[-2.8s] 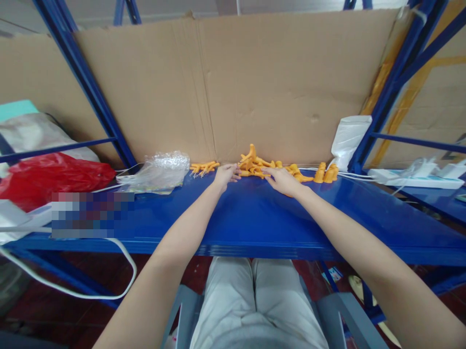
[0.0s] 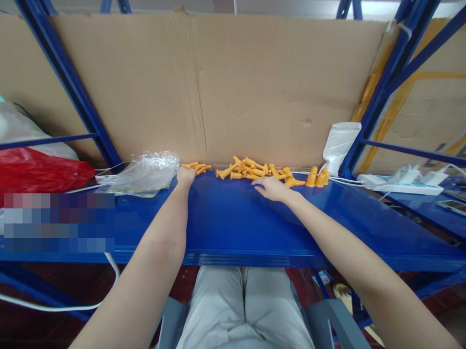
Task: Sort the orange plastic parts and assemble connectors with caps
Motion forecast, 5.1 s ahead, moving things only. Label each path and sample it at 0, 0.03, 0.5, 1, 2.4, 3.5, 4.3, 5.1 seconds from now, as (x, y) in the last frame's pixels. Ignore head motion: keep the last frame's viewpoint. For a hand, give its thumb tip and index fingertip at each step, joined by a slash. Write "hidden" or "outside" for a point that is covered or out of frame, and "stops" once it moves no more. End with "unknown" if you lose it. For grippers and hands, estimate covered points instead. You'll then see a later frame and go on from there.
orange T-handle corkscrew: hidden hidden hidden (276, 195) (242, 173) (239, 168) (240, 169) (238, 173)
right hand: (256, 187)/(249, 185) (256, 186)/(249, 185) (256, 186)/(249, 185) (269, 181)/(267, 181) (258, 182)/(256, 176) (260, 180)/(259, 174) (257, 180)/(258, 183) (265, 169)/(259, 166)

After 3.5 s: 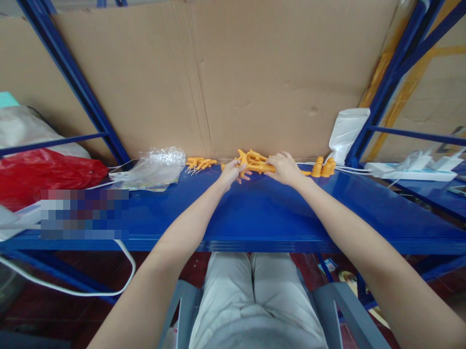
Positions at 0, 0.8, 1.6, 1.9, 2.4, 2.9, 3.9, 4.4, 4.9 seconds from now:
orange T-handle corkscrew: (243, 161) (244, 161) (242, 166) (242, 167) (244, 171) (244, 170) (235, 170) stops
orange plastic corkscrew cap: (264, 168) (266, 168) (262, 162) (261, 161) (264, 167) (267, 169) (318, 173) (316, 176) (319, 173)
left hand: (248, 165)/(245, 166) (249, 165)/(246, 163) (241, 163)/(249, 162) (241, 163)/(243, 161) (245, 165)/(247, 167) (247, 165)/(247, 167) (231, 160)/(229, 163) stops
right hand: (265, 172)/(263, 166) (262, 172)/(263, 175) (269, 160)/(264, 157) (270, 158)/(261, 155) (270, 167)/(265, 164) (266, 172)/(264, 169) (310, 168)/(316, 166) (311, 170)/(314, 168) (317, 171)/(318, 169)

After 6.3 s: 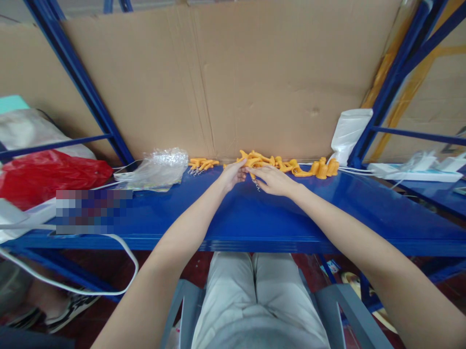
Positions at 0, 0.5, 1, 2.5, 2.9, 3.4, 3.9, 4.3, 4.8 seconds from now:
orange T-handle corkscrew: (250, 172) (247, 162) (243, 152) (199, 160) hidden hidden hidden hidden hidden
left hand: (246, 159)/(248, 166) (268, 175)/(263, 180) (244, 165)/(245, 169) (209, 165)/(205, 164) (222, 163)/(214, 156) (246, 176)/(250, 171) (249, 178)/(253, 177) stops
right hand: (256, 179)/(244, 169) (263, 170)/(258, 159) (265, 174)/(258, 160) (265, 177)/(257, 172) (284, 175)/(283, 170) (287, 175)/(285, 166) (278, 178)/(270, 174) (279, 176)/(274, 175) (279, 174)/(276, 173)

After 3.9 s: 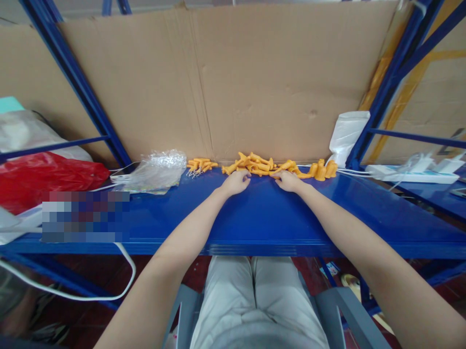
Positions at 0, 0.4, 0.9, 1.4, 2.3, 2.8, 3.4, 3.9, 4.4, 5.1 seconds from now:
orange T-handle corkscrew: (275, 174) (275, 173) (274, 174) (272, 172) (243, 160) (243, 160) (242, 160) (242, 162) (242, 164) (251, 169)
orange plastic corkscrew cap: hidden hidden hidden hidden (262, 163) (263, 164) (262, 163) (260, 163) (260, 166) (268, 174)
left hand: (247, 180)/(252, 179) (248, 180)/(252, 180) (249, 180)/(253, 180) (254, 180)/(256, 173) (244, 166)/(249, 161) (248, 163)/(246, 163) (246, 156)/(243, 164) (244, 153)/(242, 164) (243, 157)/(244, 166) (254, 167)/(253, 170)
right hand: (277, 179)/(269, 176) (278, 178)/(273, 177) (278, 176)/(275, 175) (279, 166)/(273, 164) (266, 157)/(268, 163) (264, 155)/(275, 167) (262, 154)/(275, 164) (262, 156)/(273, 166) (259, 157)/(272, 167) (269, 181)/(270, 183)

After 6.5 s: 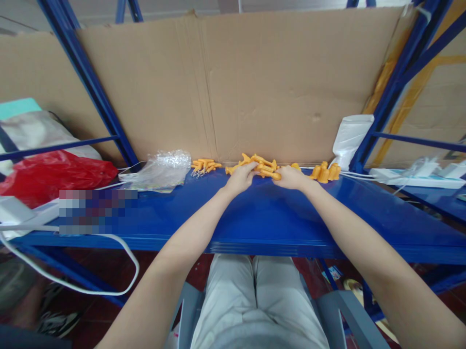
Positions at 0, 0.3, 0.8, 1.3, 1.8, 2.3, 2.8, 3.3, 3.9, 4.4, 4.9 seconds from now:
orange T-handle corkscrew: (256, 170) (257, 165) (256, 170) (253, 167) (249, 168) (250, 170) (249, 172) (245, 172) (243, 170) (232, 169) (235, 168)
orange plastic corkscrew cap: (272, 174) (272, 170) (272, 171) (268, 170) (266, 170) (267, 169) (267, 168) (266, 173) (264, 172) (281, 163) (304, 172)
left hand: (257, 172)/(259, 171) (257, 169)/(258, 168) (260, 171)/(259, 172) (255, 167)/(254, 169) (250, 168)/(251, 169) (252, 167)/(253, 170) (249, 167)/(254, 170) (245, 168)/(249, 169) (244, 168)/(249, 169) (230, 166)/(234, 165) (232, 166)/(236, 166)
right hand: (275, 178)/(276, 179) (276, 172)/(277, 172) (278, 171)/(279, 170) (269, 174)/(272, 167) (269, 173)/(269, 169) (274, 171)/(271, 166) (275, 167)/(271, 163) (269, 174)/(268, 167) (267, 174)/(266, 170) (279, 164)/(280, 161) unknown

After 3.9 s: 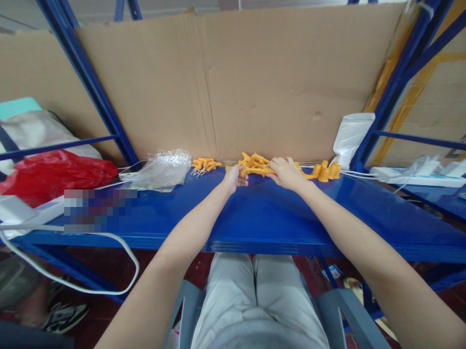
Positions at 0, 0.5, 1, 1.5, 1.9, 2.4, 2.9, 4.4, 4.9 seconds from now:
orange T-handle corkscrew: (243, 170) (232, 168) (235, 167) (241, 170) (241, 171) (242, 174) (247, 180) (215, 150) (209, 155)
orange plastic corkscrew cap: (264, 171) (281, 162) (304, 171) (326, 180) stops
left hand: (244, 167)/(249, 168) (230, 165)/(234, 164) (232, 165)/(236, 165) (238, 161)/(237, 165) (242, 159)/(236, 167) (246, 159)/(244, 167) (253, 163)/(257, 174) (215, 162)/(210, 163) unknown
right hand: (267, 173)/(266, 169) (279, 163)/(280, 160) unknown

